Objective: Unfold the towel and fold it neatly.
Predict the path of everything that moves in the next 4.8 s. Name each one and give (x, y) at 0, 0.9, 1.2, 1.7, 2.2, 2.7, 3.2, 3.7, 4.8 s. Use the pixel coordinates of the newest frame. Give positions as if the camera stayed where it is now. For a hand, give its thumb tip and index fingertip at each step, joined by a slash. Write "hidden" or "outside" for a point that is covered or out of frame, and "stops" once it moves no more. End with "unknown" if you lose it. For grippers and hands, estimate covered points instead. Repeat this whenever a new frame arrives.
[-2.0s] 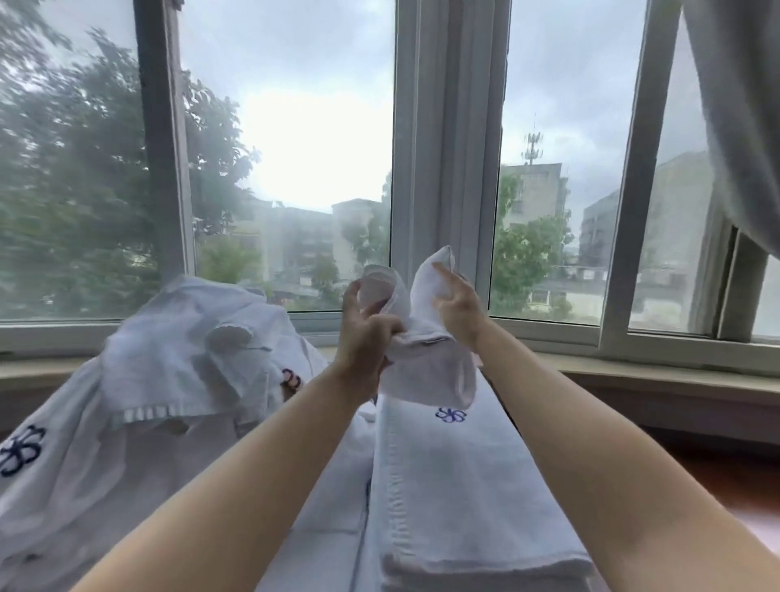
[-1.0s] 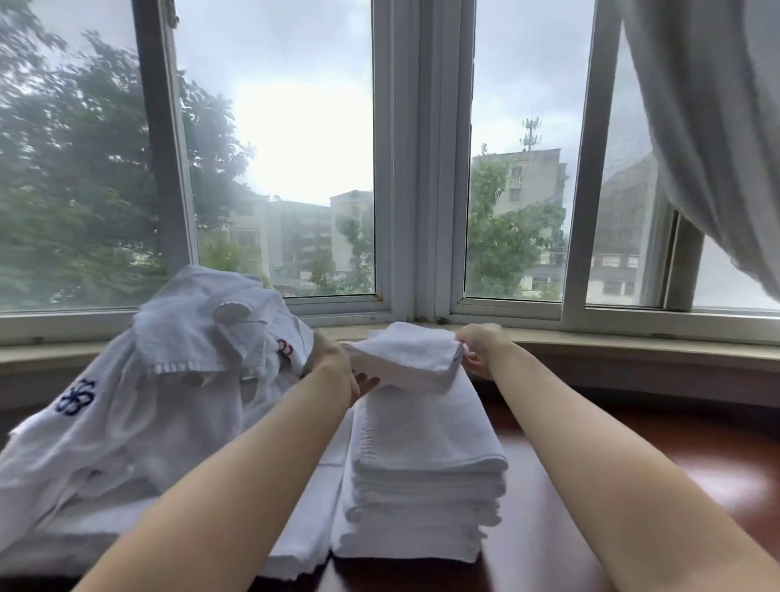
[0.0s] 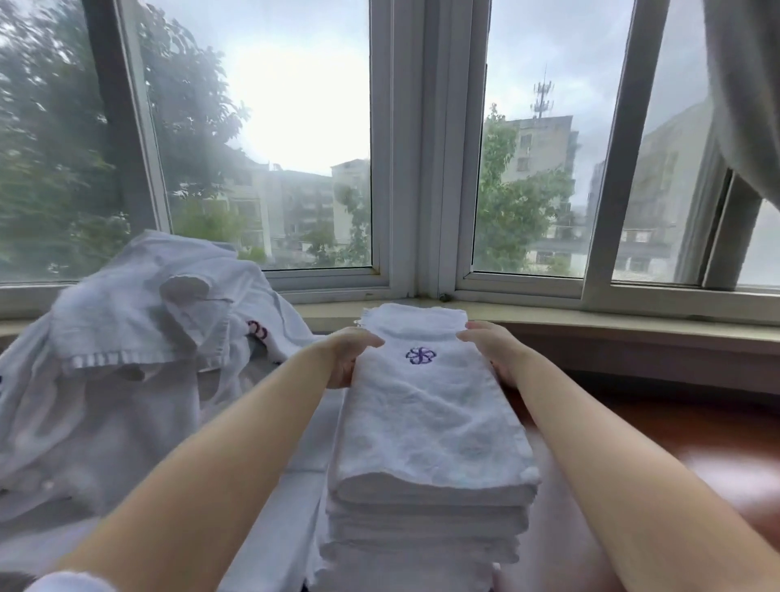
white towel with purple flower: (425, 391) (418, 376) (409, 375) (413, 381) stops
white towel with red flower: hidden hidden hidden (239, 450) (247, 428) (207, 500) (167, 583) outside (191, 586)
left hand: (385, 349)/(388, 350) (380, 365)/(361, 346) (362, 437)/(346, 402) (191, 494)/(209, 489) (145, 513)/(183, 445) (155, 520)/(177, 429) (105, 545)/(66, 579) (95, 514)/(136, 434) (110, 470)/(150, 425)
right hand: (457, 338)/(464, 326) (428, 356)/(448, 340) (409, 408)/(424, 374) (276, 462)/(261, 436) (254, 458)/(281, 386) (236, 523)/(233, 536) (210, 536)/(205, 537) outside/(196, 583) (161, 526)/(211, 444)

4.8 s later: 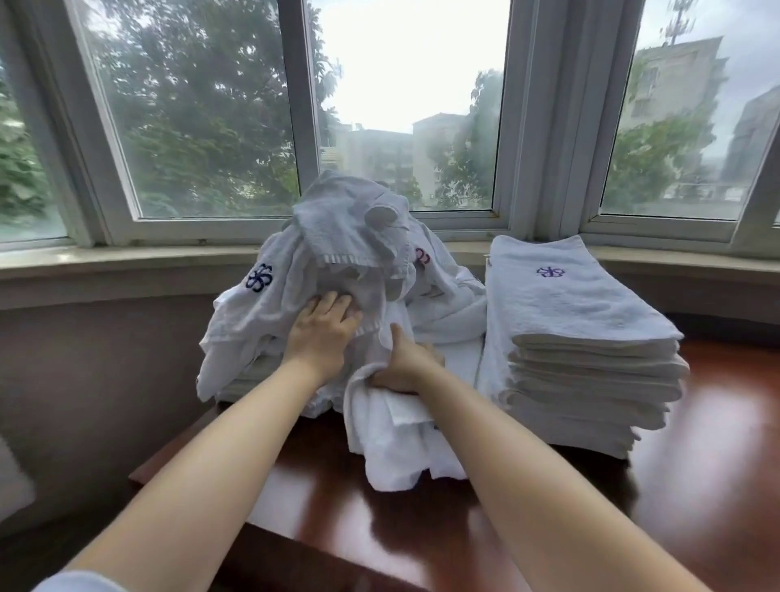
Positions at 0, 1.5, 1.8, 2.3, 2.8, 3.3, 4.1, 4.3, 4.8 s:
white towel with red flower: (392, 415) (530, 503) (618, 559) (729, 526) (739, 485) outside outside outside (775, 503)
left hand: (337, 333)/(356, 308) (456, 449)/(442, 435) (576, 475)/(551, 466) (697, 448)/(684, 453) (753, 509)/(689, 435) (702, 500)/(681, 485) (732, 517)/outside (752, 523)/(759, 522) (754, 479)/(758, 460)
right hand: (372, 373)/(393, 329) (601, 489)/(610, 461) (701, 562)/(723, 533) outside outside outside outside outside outside

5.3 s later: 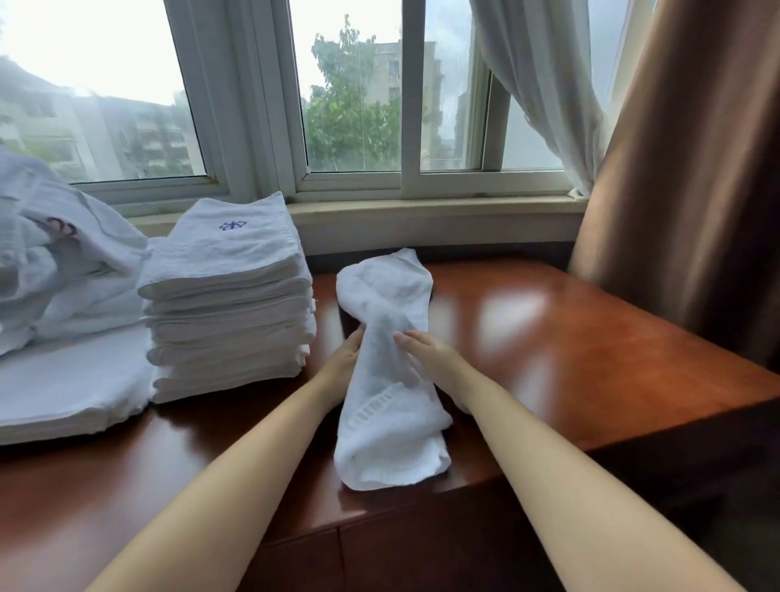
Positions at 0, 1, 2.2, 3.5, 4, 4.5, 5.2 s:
white towel with red flower: (388, 360) (410, 356) (424, 411) (426, 339) (442, 298) (445, 292) (437, 399)
left hand: (393, 346)/(389, 321) (379, 315)/(386, 359) (344, 427)/(350, 416) (416, 259)/(408, 262) (365, 230)/(374, 228) (370, 217)/(379, 220) (396, 333)/(387, 350)
right hand: (392, 332)/(390, 336) (479, 313)/(489, 279) (487, 395)/(472, 364) (427, 268)/(425, 273) (484, 238)/(485, 232) (463, 221)/(459, 223) (483, 356)/(507, 371)

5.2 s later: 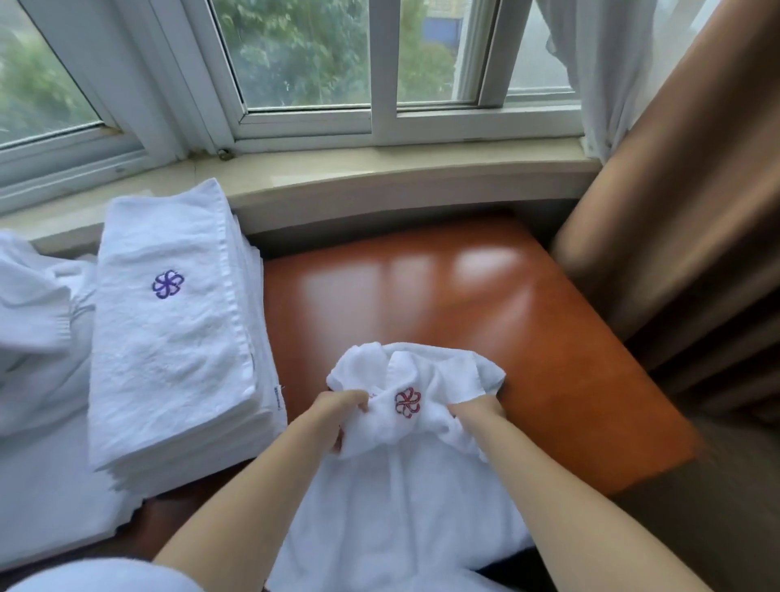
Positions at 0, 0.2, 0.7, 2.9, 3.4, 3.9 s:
white towel with red flower: (402, 464) (407, 394) (390, 218) (366, 443) (383, 345) (396, 265)
left hand: (365, 408)/(358, 411) (360, 331)/(352, 332) (312, 214)/(303, 210) (291, 573)/(312, 561) unknown
right hand: (447, 406)/(468, 408) (443, 318)/(452, 314) (479, 200)/(479, 208) (485, 570)/(489, 544) unknown

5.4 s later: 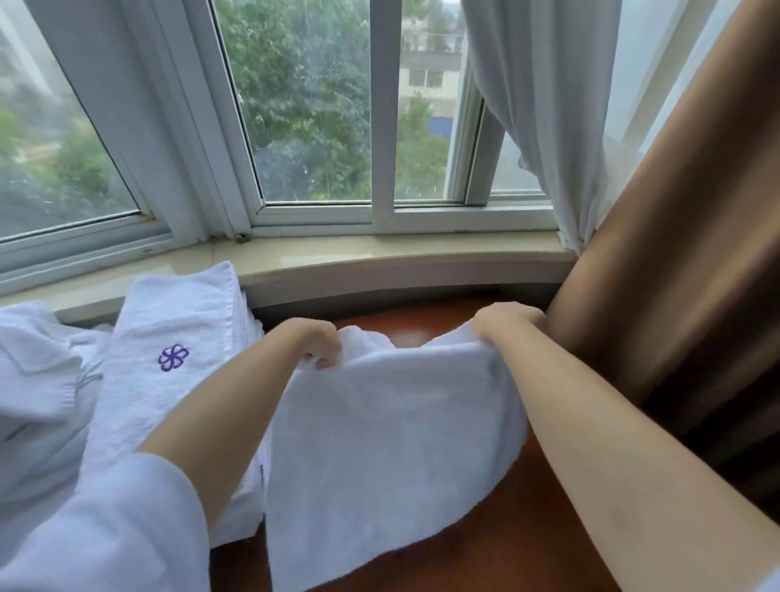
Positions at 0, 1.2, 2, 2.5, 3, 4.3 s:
white towel with red flower: (384, 433) (387, 356) (391, 356) (395, 349) (411, 407) (419, 328)
left hand: (316, 358)/(315, 363) (316, 432)/(310, 426) (331, 436)/(327, 444) (313, 395)/(316, 408) (298, 471)/(285, 481) (274, 215)/(264, 217)
right hand: (488, 327)/(490, 321) (494, 327)/(489, 310) (482, 355)/(489, 355) (497, 335)/(491, 344) (536, 443)/(527, 447) (644, 265)/(631, 267)

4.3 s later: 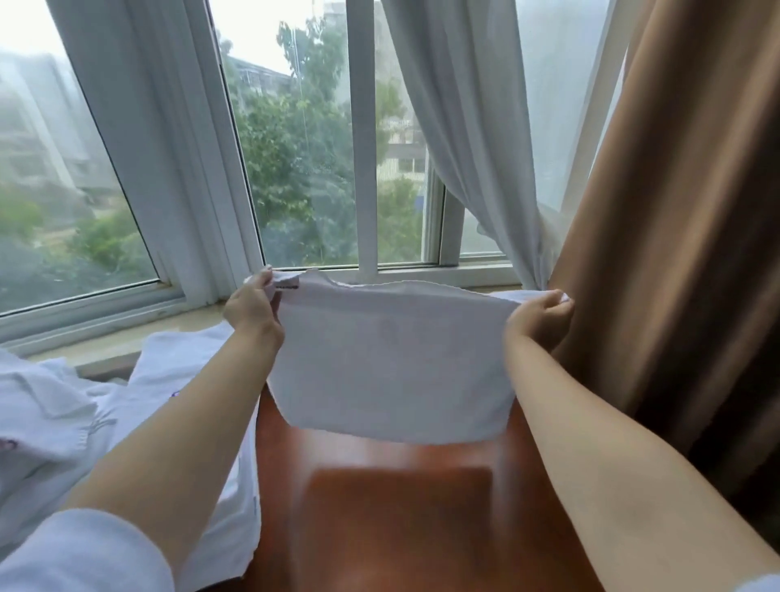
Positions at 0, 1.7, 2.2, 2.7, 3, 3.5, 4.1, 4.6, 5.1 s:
white towel with red flower: (392, 356) (407, 448) (407, 449) (406, 452) (407, 450) (401, 449) (397, 457) (410, 447) (413, 427)
left hand: (276, 270)/(269, 272) (318, 525)/(300, 528) (311, 535)/(313, 549) (300, 547)/(287, 545) (304, 531)/(301, 533) (351, 573)/(347, 561) (302, 523)/(301, 509) (329, 464)/(318, 460) (319, 447)/(328, 415)
right hand: (565, 298)/(560, 301) (529, 473)/(538, 479) (540, 486)/(546, 495) (509, 499)/(530, 465) (443, 482)/(469, 468) (437, 464)/(464, 440) (402, 541)/(419, 496) (403, 469)/(442, 464) (404, 448)/(438, 431)

